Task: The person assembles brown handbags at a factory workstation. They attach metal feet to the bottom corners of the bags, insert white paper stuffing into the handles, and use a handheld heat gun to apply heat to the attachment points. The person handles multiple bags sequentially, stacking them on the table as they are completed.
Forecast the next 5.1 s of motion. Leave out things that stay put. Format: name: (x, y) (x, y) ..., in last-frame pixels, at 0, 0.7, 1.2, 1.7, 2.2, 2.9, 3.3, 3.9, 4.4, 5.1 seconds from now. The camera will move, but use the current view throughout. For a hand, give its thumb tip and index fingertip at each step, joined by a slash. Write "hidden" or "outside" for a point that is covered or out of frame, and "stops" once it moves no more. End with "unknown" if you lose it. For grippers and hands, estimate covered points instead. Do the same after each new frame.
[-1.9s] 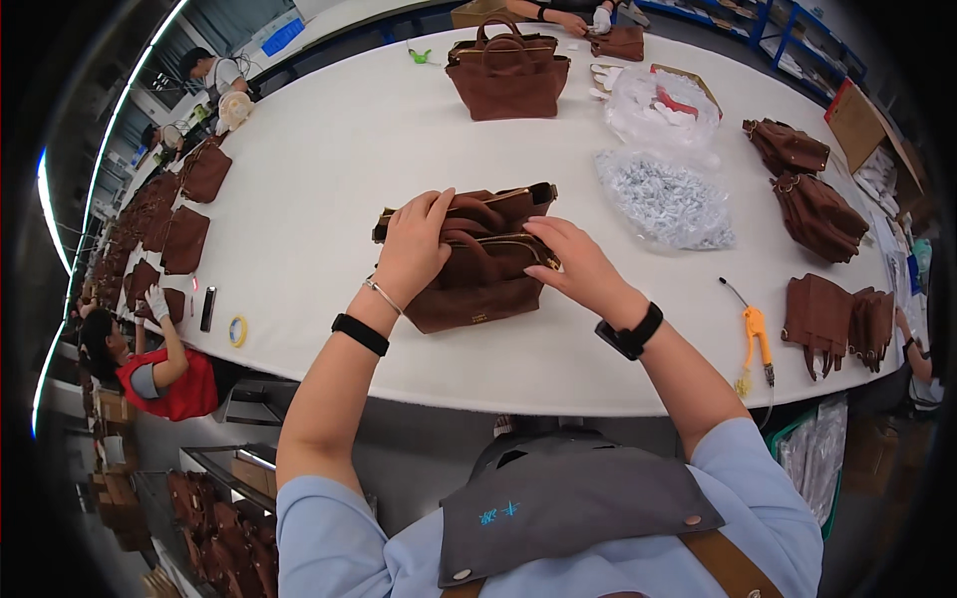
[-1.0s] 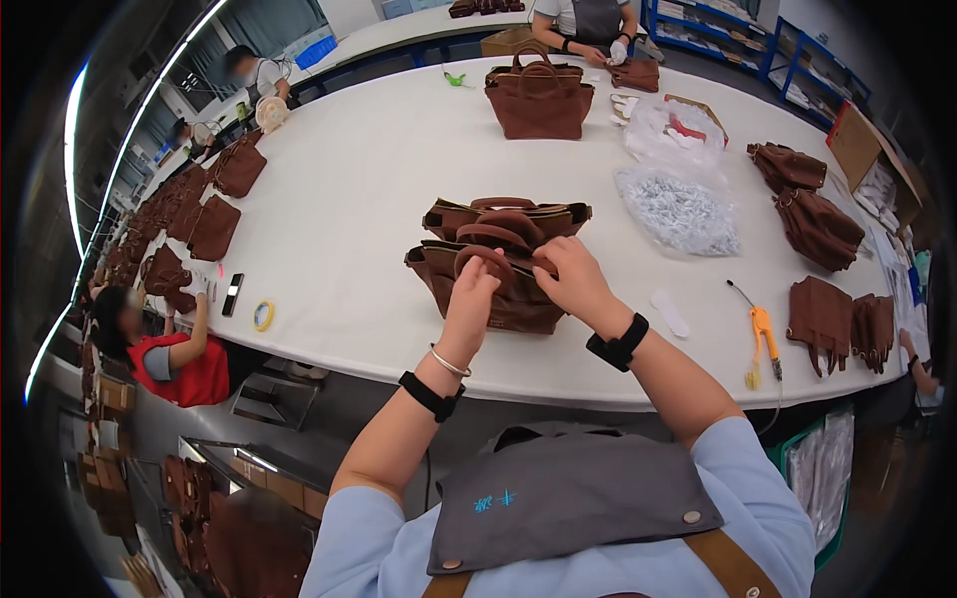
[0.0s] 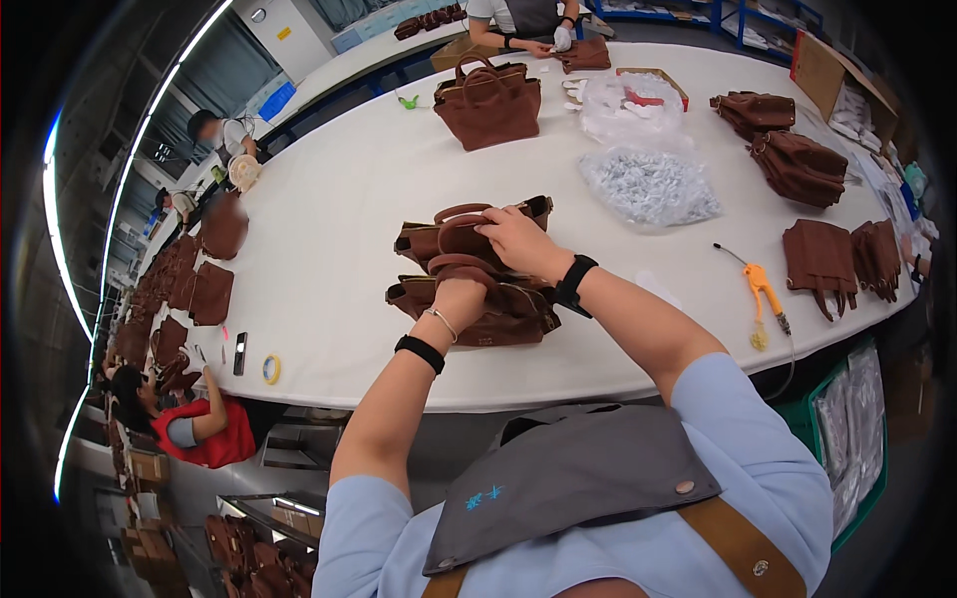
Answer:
brown leather handbag: (478, 308) (487, 331) (527, 311) (571, 320) (575, 334) (544, 345) (547, 347) (571, 340) (533, 334) (530, 325)
brown leather handbag: (467, 236) (482, 222) stops
left hand: (489, 303)/(488, 293) (498, 321)/(496, 315) (447, 325)/(450, 311) (456, 341)/(464, 322) (445, 359)/(460, 322) (438, 366)/(455, 328) (415, 359)/(440, 340) (422, 378)/(440, 334) (410, 360)/(434, 337) (415, 340)/(426, 325)
right hand: (497, 239)/(482, 232) (586, 243)/(576, 236) (587, 270)/(573, 249) (593, 285)/(591, 271) (601, 263)/(606, 261) (648, 248)/(651, 248) (630, 385)/(630, 381) (633, 388)/(632, 384) (657, 385)/(649, 382) (695, 391)/(695, 385)

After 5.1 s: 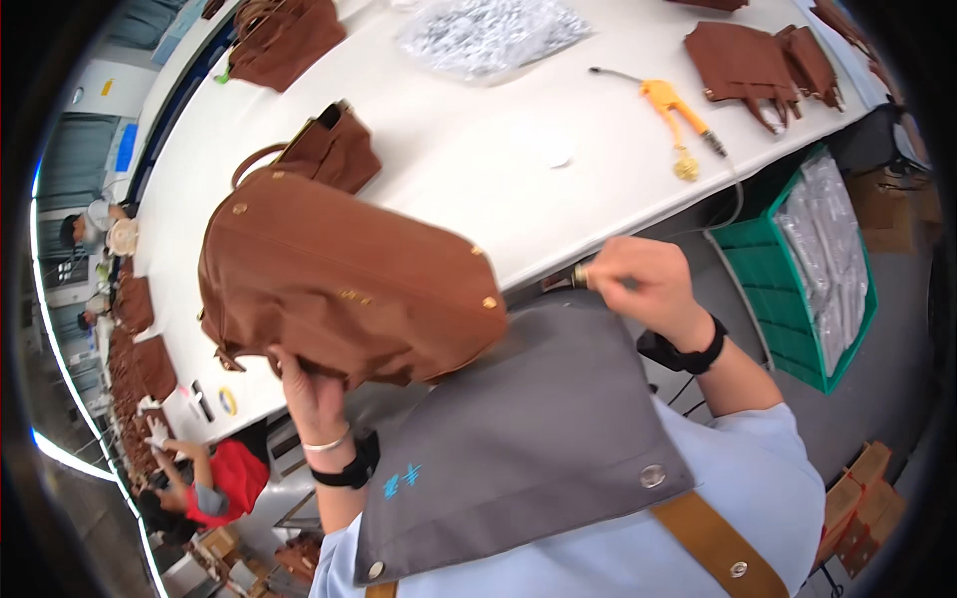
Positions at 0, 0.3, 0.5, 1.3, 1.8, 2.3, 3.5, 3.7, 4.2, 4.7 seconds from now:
brown leather handbag: (347, 284) (356, 265) (369, 241) (394, 196) (209, 30) (300, 76) (294, 84) stops
brown leather handbag: (321, 152) (321, 152) (321, 152) (321, 152) (321, 152) (321, 152) (398, 262) (403, 246) (367, 228) (360, 260)
left hand: (269, 351)/(282, 319) (277, 313)/(295, 288) (290, 277)/(303, 258) (348, 202)/(349, 200) (203, 15)/(184, 23) (296, 69)/(278, 49) (436, 244)/(406, 225) (435, 237)/(401, 208) (302, 268)/(303, 250) (281, 321)/(283, 290)
right hand: (599, 275)/(594, 269) (709, 161)/(708, 158) (714, 151)/(714, 149) (693, 177)/(685, 155) (628, 162)/(618, 151) (584, 167)/(568, 153) (375, 250)/(360, 233) (434, 181)/(419, 173) (462, 124)/(449, 115) (352, 202)/(327, 177)

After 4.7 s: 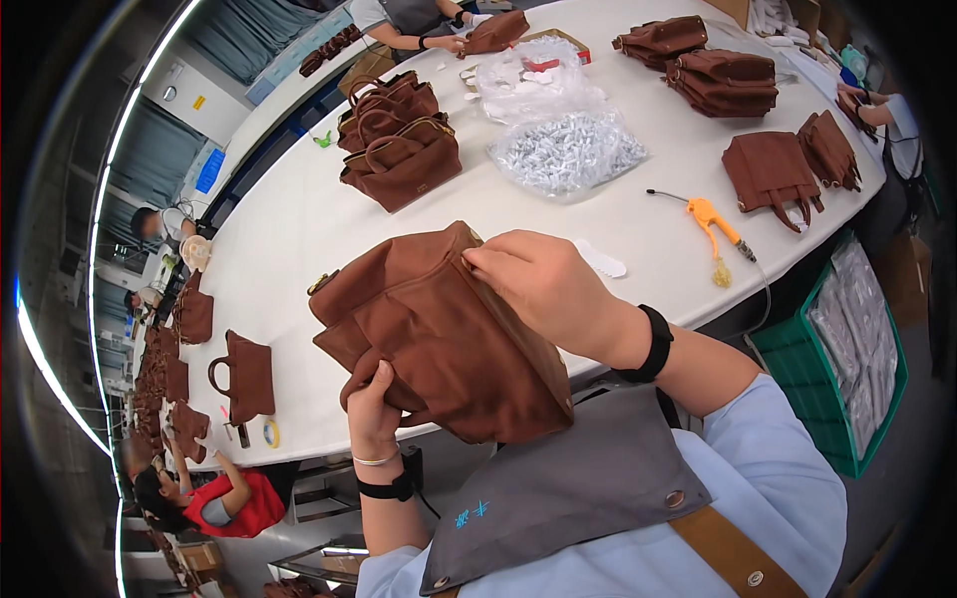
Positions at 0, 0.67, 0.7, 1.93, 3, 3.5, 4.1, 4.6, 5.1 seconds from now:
brown leather handbag: (441, 336) (451, 343) (450, 343) (450, 351) (463, 356) (471, 346) (462, 323) (404, 195) (402, 185)
left hand: (381, 362)/(383, 339) (380, 381)/(391, 362) (380, 380)/(391, 361) (372, 378)/(380, 357) (387, 380)/(397, 362) (388, 382)/(397, 360) (395, 336)/(403, 325) (417, 199)/(382, 180) (429, 219)/(414, 192)
right hand: (486, 277)/(473, 255) (496, 262)/(490, 247) (496, 264)/(489, 248) (586, 388)/(580, 379) (601, 370)/(594, 369) (593, 394)/(585, 386) (728, 270)/(729, 275) (732, 308)/(730, 281) (559, 273)/(539, 256)

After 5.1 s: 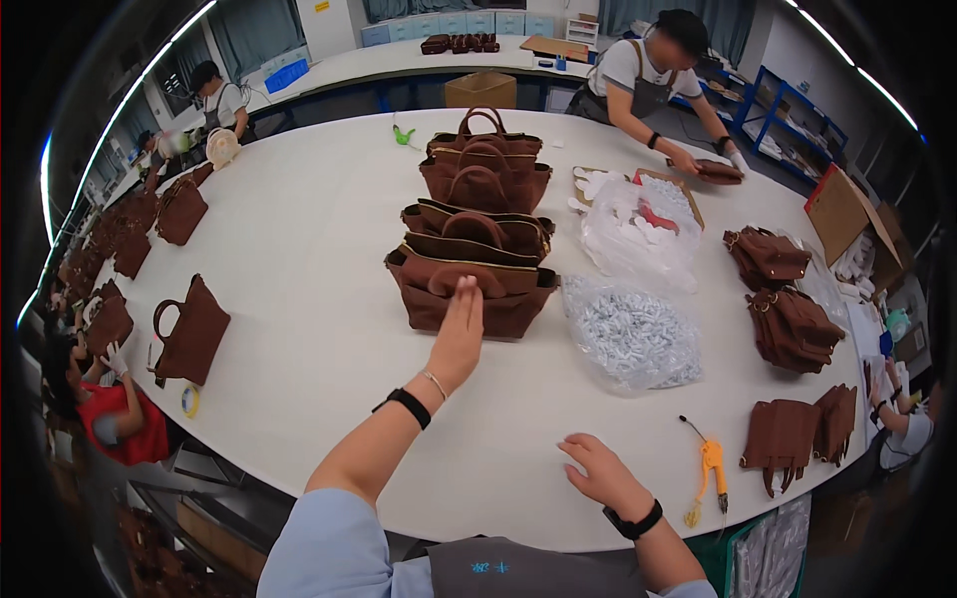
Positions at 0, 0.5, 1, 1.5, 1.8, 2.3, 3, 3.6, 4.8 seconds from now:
brown leather handbag: (477, 232) (477, 232) (477, 154) (494, 151) stops
brown leather handbag: (473, 292) (450, 264) (475, 199) stops
brown leather handbag: (191, 333) (191, 333) (198, 343) (219, 340) (266, 367) (457, 507) (473, 566) (473, 575) (478, 559)
left hand: (473, 332)/(476, 297) (213, 343)/(198, 323) (189, 342)/(171, 333) (202, 339)/(191, 337) (240, 361)/(242, 353) (402, 508)/(411, 479) (415, 551)/(421, 506) stops
right hand: (569, 469)/(562, 444) (460, 326)/(454, 283) (479, 246)/(486, 214) (506, 299)/(503, 262) (615, 409)/(617, 392) (539, 498)/(541, 474) (551, 561)/(557, 553) (551, 557)/(558, 556) (594, 522)/(599, 522)

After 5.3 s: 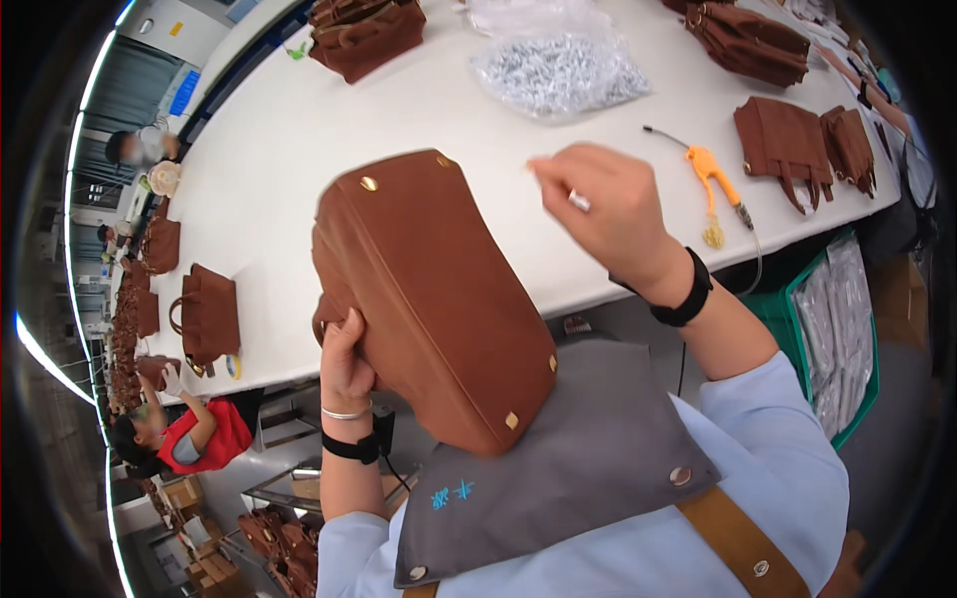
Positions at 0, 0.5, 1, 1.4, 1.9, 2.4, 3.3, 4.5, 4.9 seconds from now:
brown leather handbag: (434, 299) (436, 314) (432, 307) (425, 293) (416, 271) (383, 207) (354, 360) (371, 74) (371, 66)
orange air gun with metal nozzle: (706, 166) (706, 166) (706, 166) (706, 166) (706, 166) (706, 166) (675, 140) (649, 230) (638, 216)
left hand: (351, 312)/(367, 285) (348, 330)/(367, 310) (354, 324)/(365, 304) (350, 324)/(352, 300) (344, 312)/(344, 289) (329, 211)/(328, 203) (306, 363)/(312, 348) (354, 61)/(349, 57) (228, 223)/(209, 225)
right hand: (542, 193)/(548, 189) (575, 367)/(573, 359) (549, 369)/(541, 364) (558, 358)/(556, 346) (595, 269)/(590, 277) (718, 246)/(724, 250) (673, 147)/(665, 147) (645, 242)/(653, 243) (627, 216)/(637, 238)

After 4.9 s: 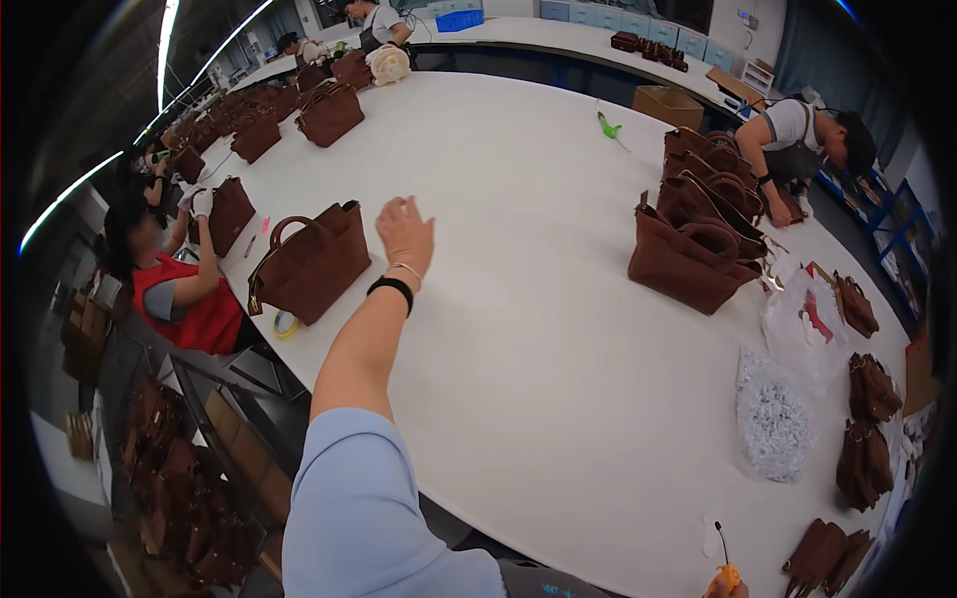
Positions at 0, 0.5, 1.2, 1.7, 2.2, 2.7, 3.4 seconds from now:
brown leather handbag: (313, 266) (311, 260) (361, 368) outside (471, 590) (602, 580) outside
orange air gun with metal nozzle: (728, 577) (721, 560) (691, 580) outside (794, 531) (794, 584) (794, 584)
left hand: (435, 224)/(416, 201) (324, 247)/(297, 223) (319, 348)/(321, 340) outside/(378, 595) outside/(425, 587) outside/(545, 564) (580, 573)/(596, 525)
right hand: (725, 575)/(713, 584) (719, 554)/(710, 568) (680, 582)/(676, 575) outside (796, 529)/(811, 522) outside outside

